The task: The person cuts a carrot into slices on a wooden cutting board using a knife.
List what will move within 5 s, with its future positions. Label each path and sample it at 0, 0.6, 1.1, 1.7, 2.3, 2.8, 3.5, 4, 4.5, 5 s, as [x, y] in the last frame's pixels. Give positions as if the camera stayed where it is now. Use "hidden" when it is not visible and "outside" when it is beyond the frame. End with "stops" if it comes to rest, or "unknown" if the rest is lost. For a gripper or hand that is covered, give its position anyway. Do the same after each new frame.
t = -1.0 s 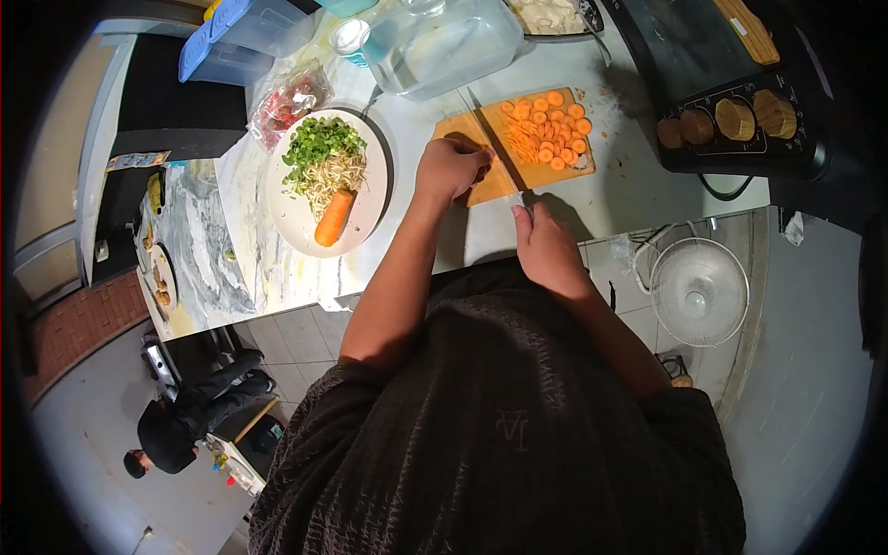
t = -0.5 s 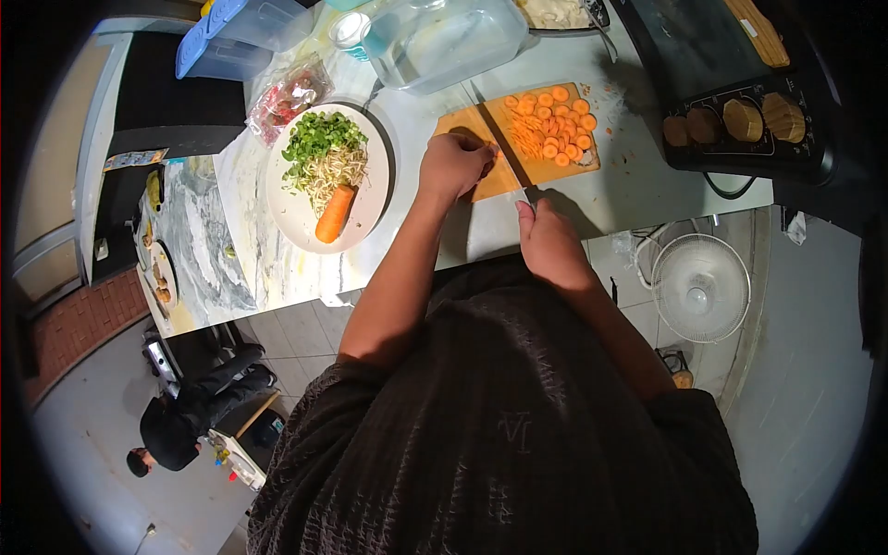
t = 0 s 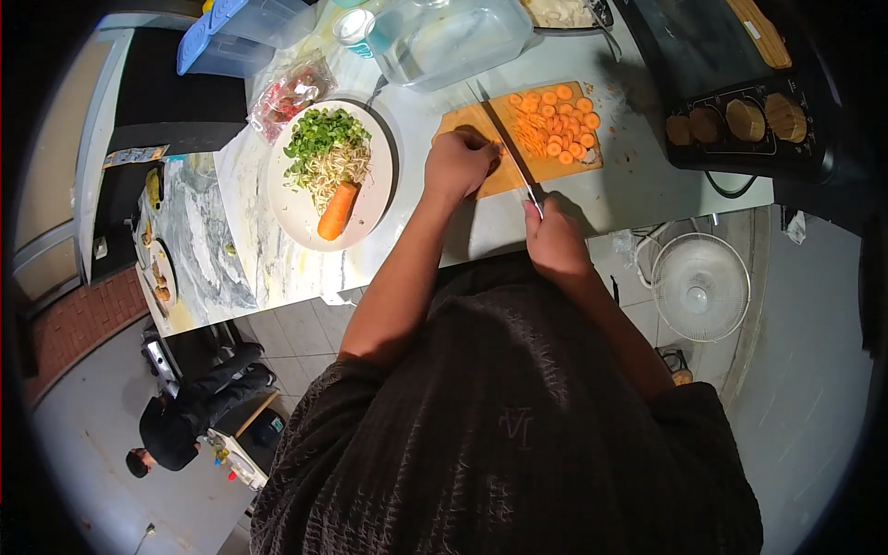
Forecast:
kitchen knife: [512, 155] [512, 154] [509, 155] [508, 154] [520, 159] [530, 160] [508, 154] [509, 156] [507, 153] [513, 159]

